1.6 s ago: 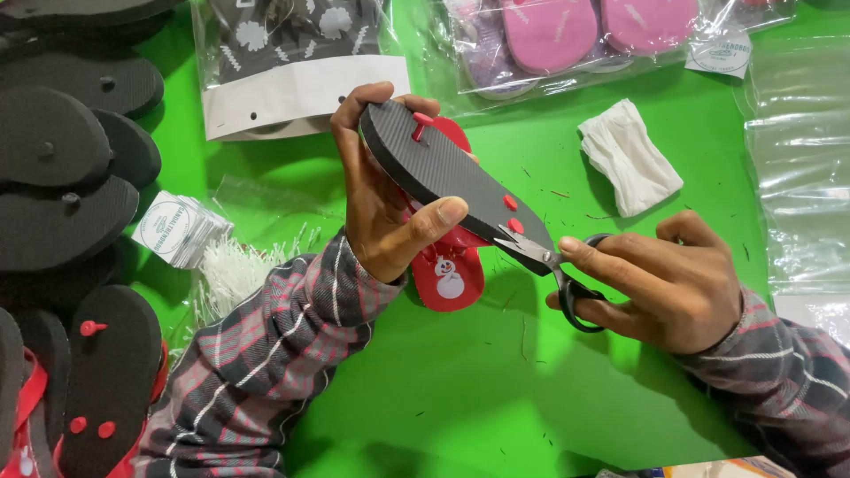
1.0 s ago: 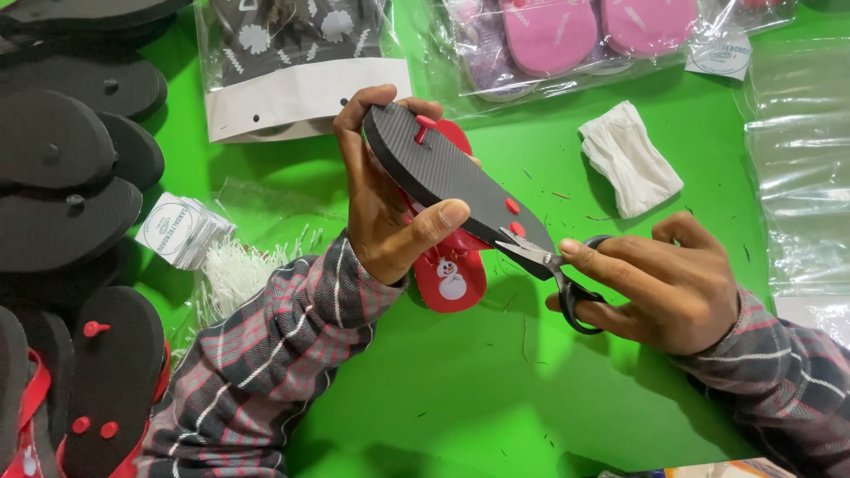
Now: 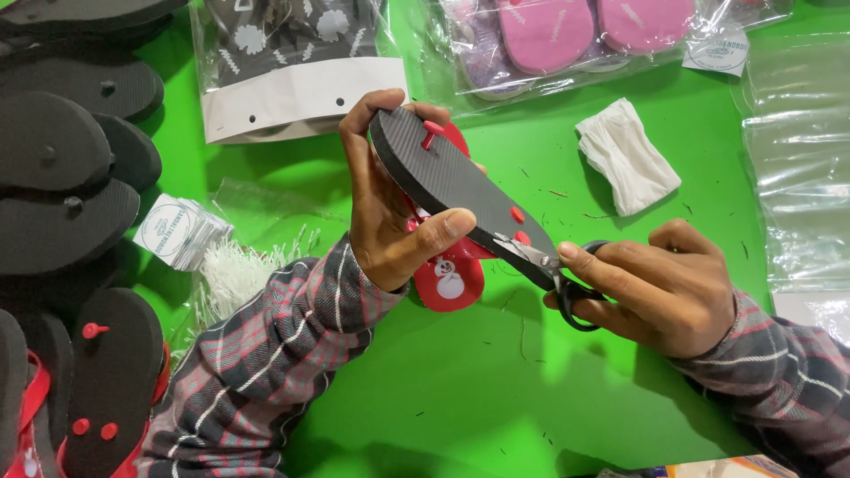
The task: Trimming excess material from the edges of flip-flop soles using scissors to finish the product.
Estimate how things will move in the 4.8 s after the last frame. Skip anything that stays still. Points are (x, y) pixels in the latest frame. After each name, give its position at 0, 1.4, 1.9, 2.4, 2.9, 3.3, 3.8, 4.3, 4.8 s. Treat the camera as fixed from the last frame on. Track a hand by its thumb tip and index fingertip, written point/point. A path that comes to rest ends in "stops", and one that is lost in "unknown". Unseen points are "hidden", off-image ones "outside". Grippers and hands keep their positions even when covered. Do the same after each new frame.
black-soled flip-flop with red straps: (461, 189) (468, 194) (466, 193) (471, 197) (475, 199) (474, 198) (478, 201) stops
left hand: (466, 216)/(399, 106) (480, 231)/(414, 110) (477, 227)/(410, 111) (482, 237)/(415, 112) (488, 247)/(421, 116) (486, 245)/(419, 114) (490, 248)/(424, 118) (508, 258)/(433, 107) (511, 259)/(439, 112)
right hand: (569, 290)/(568, 248) (557, 303)/(565, 249) (553, 300)/(565, 249) (563, 304)/(568, 255) (555, 303)/(570, 252) (551, 301)/(568, 247) (557, 303)/(569, 251) (556, 294)/(568, 239) (556, 292)/(569, 247)

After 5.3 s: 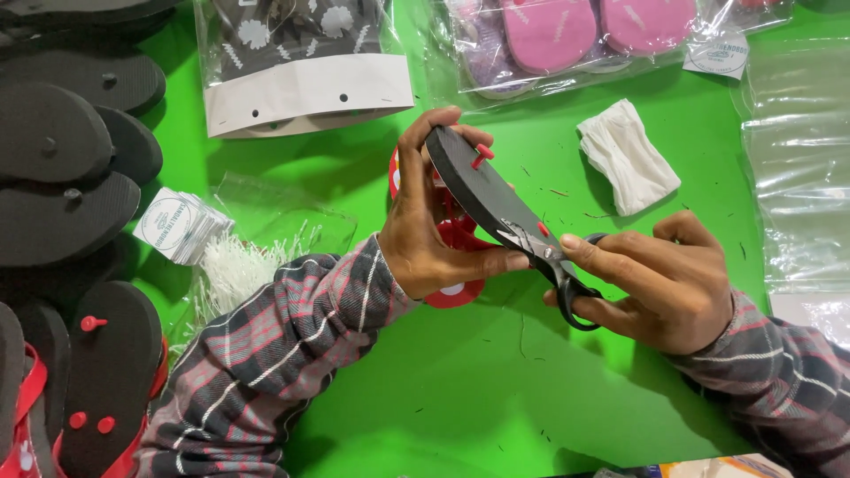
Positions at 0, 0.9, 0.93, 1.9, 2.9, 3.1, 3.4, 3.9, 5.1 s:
black-soled flip-flop with red straps: (493, 200) (495, 205) (495, 205) (496, 205) (500, 208) (492, 201) (481, 187) (477, 180) (497, 204)
black-handled scissors: (559, 263) (560, 264) (561, 264) (563, 266) (567, 266) (581, 258) (597, 239) (599, 240) (567, 263)
left hand: (522, 263)/(456, 118) (525, 268)/(459, 121) (525, 267)/(459, 121) (531, 269)/(463, 124) (538, 271)/(466, 121) (516, 250)/(440, 112) (491, 224)/(409, 99) (473, 219)/(401, 82) (519, 264)/(446, 147)
right hand: (549, 293)/(567, 242) (552, 292)/(570, 244) (552, 293)/(570, 244) (557, 301)/(571, 245) (558, 293)/(573, 248) (574, 291)/(593, 237) (575, 282)/(608, 220) (592, 270)/(614, 221) (571, 289)/(582, 244)

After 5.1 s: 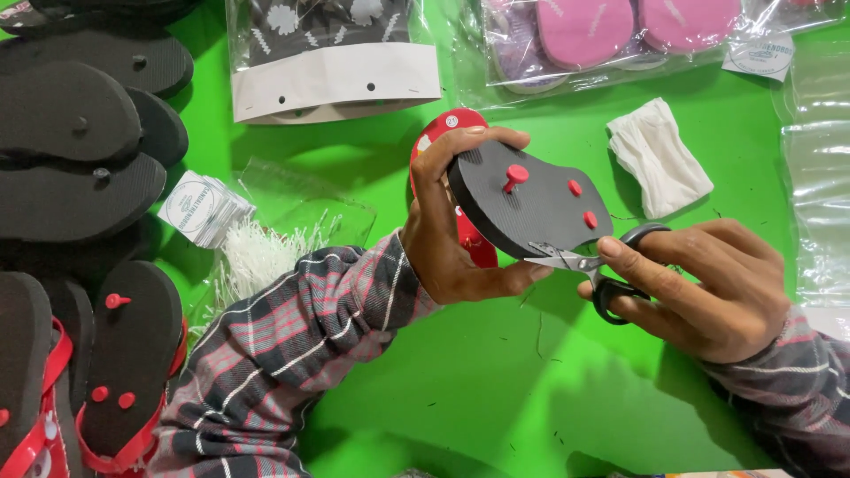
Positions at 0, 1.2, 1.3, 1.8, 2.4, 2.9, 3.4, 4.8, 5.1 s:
left hand: (546, 264)/(481, 142) (545, 269)/(483, 148) (546, 266)/(484, 149) (542, 272)/(484, 150) (547, 264)/(485, 149) (548, 265)/(487, 158) (544, 266)/(494, 163) (555, 264)/(506, 174) (558, 264)/(507, 172)
right hand: (595, 292)/(611, 247) (586, 290)/(601, 250) (597, 292)/(603, 252) (577, 296)/(596, 249) (588, 291)/(600, 250) (602, 290)/(599, 256) (572, 301)/(590, 249) (569, 298)/(591, 254) (597, 295)/(596, 257)

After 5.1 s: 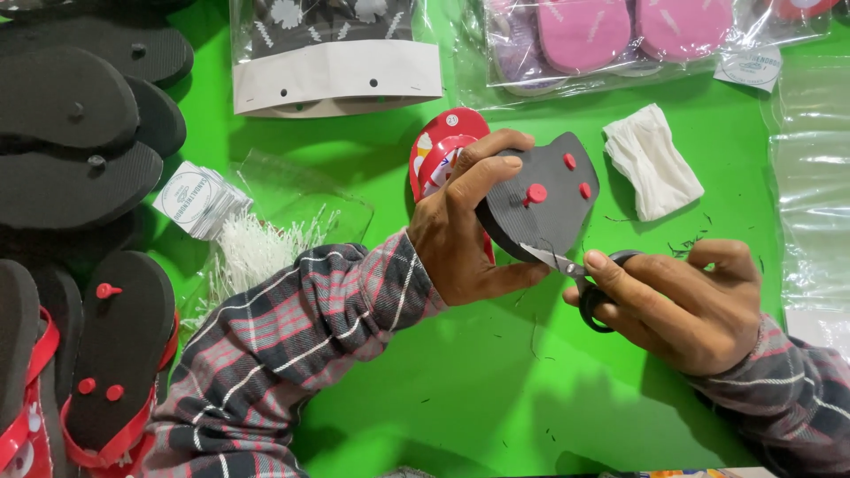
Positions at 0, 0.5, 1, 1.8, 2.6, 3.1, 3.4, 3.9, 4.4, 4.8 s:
black-soled flip-flop with red straps: (541, 197) (541, 195) (541, 192) (543, 189) (540, 182) (537, 178) (535, 175) (531, 176) (527, 175) (519, 176)
left hand: (557, 260)/(510, 168) (553, 260)/(516, 175) (560, 262)/(515, 174) (564, 257)/(532, 188) (563, 255)/(539, 193) (566, 250)/(541, 190) (561, 238)/(536, 189) (566, 247)/(547, 195) (559, 222)/(547, 193) (544, 203)/(556, 188)
right hand: (594, 293)/(594, 255) (565, 296)/(586, 258) (559, 301)/(582, 252) (560, 299)/(587, 254) (562, 303)/(588, 260) (552, 311)/(586, 259) (562, 305)/(587, 264) (560, 309)/(590, 261) (563, 305)/(592, 257) (564, 314)/(592, 263)

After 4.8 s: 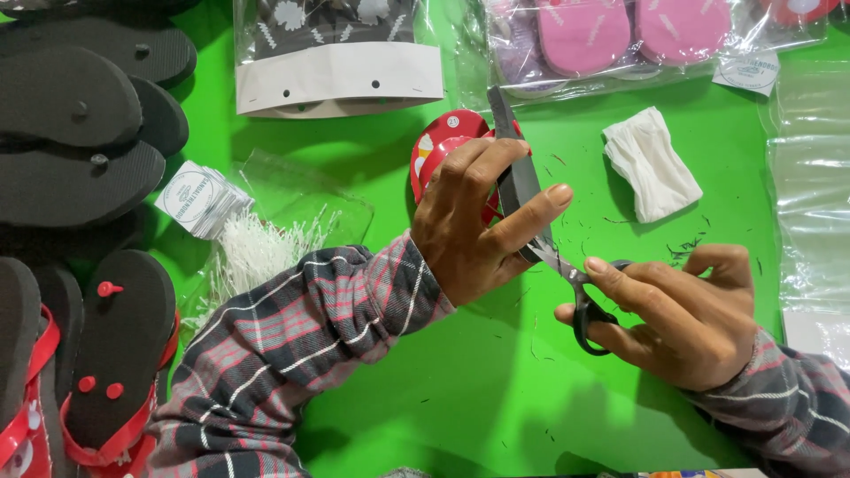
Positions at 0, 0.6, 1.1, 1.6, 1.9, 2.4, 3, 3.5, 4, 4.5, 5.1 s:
black-soled flip-flop with red straps: (519, 177) (509, 175) (500, 174) (495, 171) (495, 171) (494, 172) (495, 171) (497, 170) (527, 181) (517, 179) (518, 186)
black-handled scissors: (580, 280) (579, 281) (587, 281) (586, 283) (587, 280) (584, 283) (587, 281) (593, 278) (602, 257) (589, 256) (601, 251)
left hand: (543, 204)/(555, 188) (550, 248)/(535, 164) (544, 216)/(540, 166) (530, 196)/(554, 175) (540, 194)/(552, 172) (520, 190)/(558, 178) (524, 189)/(559, 179) (505, 193)/(558, 175) (568, 231)/(585, 211) (542, 247)/(542, 178) (535, 224)/(519, 170)
right hand: (563, 314)/(591, 264) (560, 318)/(594, 266) (567, 307)/(600, 264) (565, 317)/(599, 268) (573, 311)/(598, 266) (564, 321)/(596, 268) (571, 324)/(597, 271) (586, 317)/(603, 270) (578, 281)/(613, 237) (574, 273)/(599, 234) (578, 278)/(611, 230)

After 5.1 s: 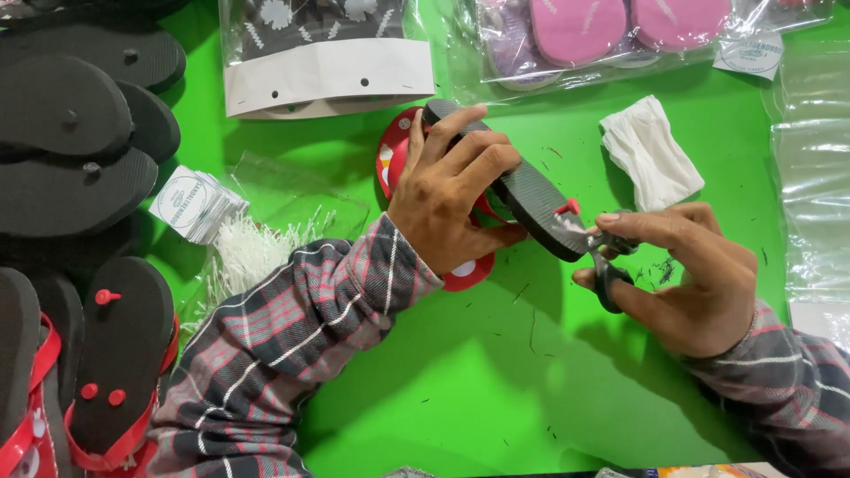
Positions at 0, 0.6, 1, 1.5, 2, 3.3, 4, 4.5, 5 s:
black-soled flip-flop with red straps: (511, 182) (487, 162) (486, 163) (483, 159) stops
left hand: (531, 221)/(511, 166) (519, 207)/(493, 154) (518, 208)/(495, 157) (516, 203)/(490, 155) (518, 205)/(490, 153) (524, 201)/(494, 162) (522, 202)/(496, 162) (527, 209)/(497, 166) (516, 202)/(497, 164)
right hand: (575, 274)/(608, 225) (592, 303)/(614, 240) (593, 299)/(608, 241) (592, 289)/(610, 236) (594, 289)/(610, 234) (591, 294)/(603, 237) (592, 291)/(605, 235) stops

